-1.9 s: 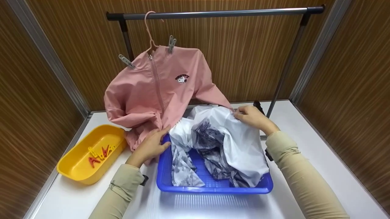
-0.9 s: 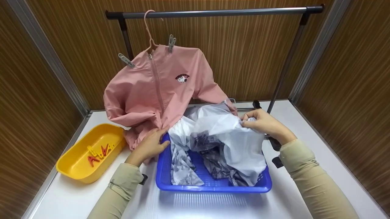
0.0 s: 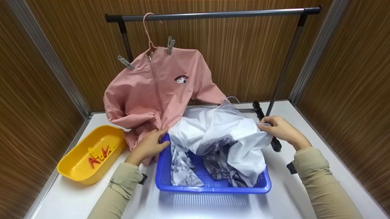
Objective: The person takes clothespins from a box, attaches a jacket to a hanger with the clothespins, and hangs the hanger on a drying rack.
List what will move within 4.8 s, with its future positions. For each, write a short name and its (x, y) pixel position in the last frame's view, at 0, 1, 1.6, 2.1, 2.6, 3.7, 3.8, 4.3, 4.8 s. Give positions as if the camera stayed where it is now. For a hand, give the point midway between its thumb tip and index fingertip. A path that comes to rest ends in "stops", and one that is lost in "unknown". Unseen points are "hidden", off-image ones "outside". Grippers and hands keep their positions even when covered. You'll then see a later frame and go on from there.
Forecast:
gray and white zip jacket: (219, 138) (219, 135) (219, 134) (219, 134) (220, 135) (218, 134) (217, 134) (213, 137) (211, 140)
light blue hanger: (227, 100) (227, 82) (225, 80) (223, 81) (225, 85) (224, 79) (223, 78) (217, 80) (214, 87)
left hand: (172, 132) (171, 119) (171, 117) (174, 111) (175, 107) (168, 115) (166, 115) (155, 121) (149, 132)
right hand: (261, 126) (265, 128) (266, 126) (268, 128) (272, 129) (272, 123) (272, 123) (270, 124) (271, 128)

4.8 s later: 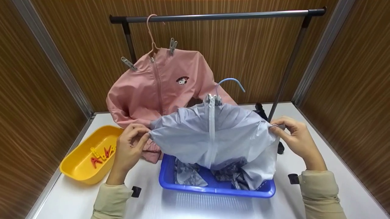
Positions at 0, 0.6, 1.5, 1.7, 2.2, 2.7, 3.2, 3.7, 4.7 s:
gray and white zip jacket: (216, 140) (215, 143) (217, 143) (217, 145) (217, 146) (217, 146) (219, 148) stops
light blue hanger: (218, 87) (215, 91) (217, 93) (215, 94) (216, 98) (212, 96) (221, 101) (225, 100) (229, 96)
left hand: (154, 132) (154, 136) (157, 137) (160, 139) (158, 137) (157, 137) (162, 138) stops
right hand: (273, 127) (274, 130) (278, 131) (279, 131) (281, 131) (288, 130) (268, 129) (272, 130) (275, 129)

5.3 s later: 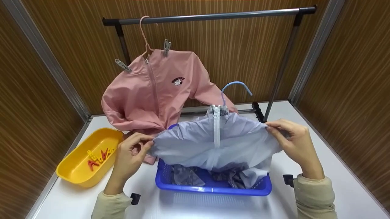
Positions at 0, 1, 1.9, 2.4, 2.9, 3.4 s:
left hand: (158, 140) (163, 164) (151, 160) (112, 140) (104, 142) (100, 146)

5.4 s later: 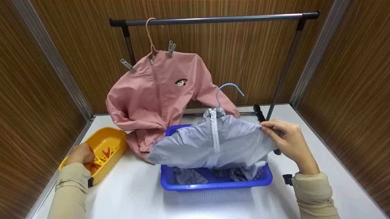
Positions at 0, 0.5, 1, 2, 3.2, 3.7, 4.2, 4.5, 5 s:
yellow clothespin: hidden hidden hidden hidden (105, 143) (115, 137) (127, 131) (132, 130) (143, 130)

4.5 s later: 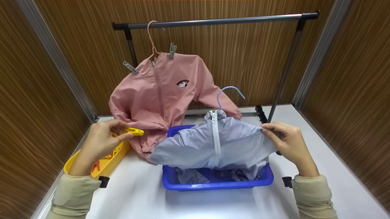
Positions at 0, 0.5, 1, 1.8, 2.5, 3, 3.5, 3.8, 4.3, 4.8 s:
gray and white zip jacket: (215, 148) (214, 147) (214, 148) (210, 148) stops
light blue hanger: (218, 98) (216, 96) (210, 100) (210, 99) (207, 98) (208, 98) (203, 102) (201, 102) (204, 100) (201, 99)
yellow clothespin: (135, 131) (146, 132) (154, 132) (163, 132) (166, 128) (172, 128) (173, 130) (175, 130) stops
left hand: (135, 131) (145, 132) (152, 133) (161, 133) (166, 128) (171, 127) (174, 128) (176, 128) (176, 126) (170, 135)
right hand: (264, 128) (264, 127) (263, 124) (258, 127) (255, 127) (255, 128) (252, 128) stops

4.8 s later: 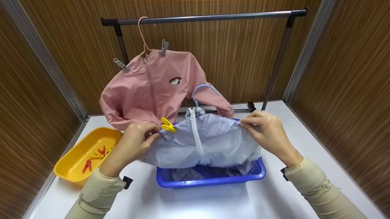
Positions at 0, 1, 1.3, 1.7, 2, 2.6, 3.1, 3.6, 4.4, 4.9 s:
light blue hanger: (194, 96) (187, 92) (186, 94) (187, 92) (189, 90) stops
yellow clothespin: (96, 157) (96, 157) (96, 157) (96, 157) (96, 157) (96, 157) (96, 157) (96, 157) (95, 157) (92, 148)
left hand: (163, 132) (158, 131) (157, 131) (150, 132) (127, 125) (103, 136) (106, 149) (104, 154) (99, 157) (96, 149)

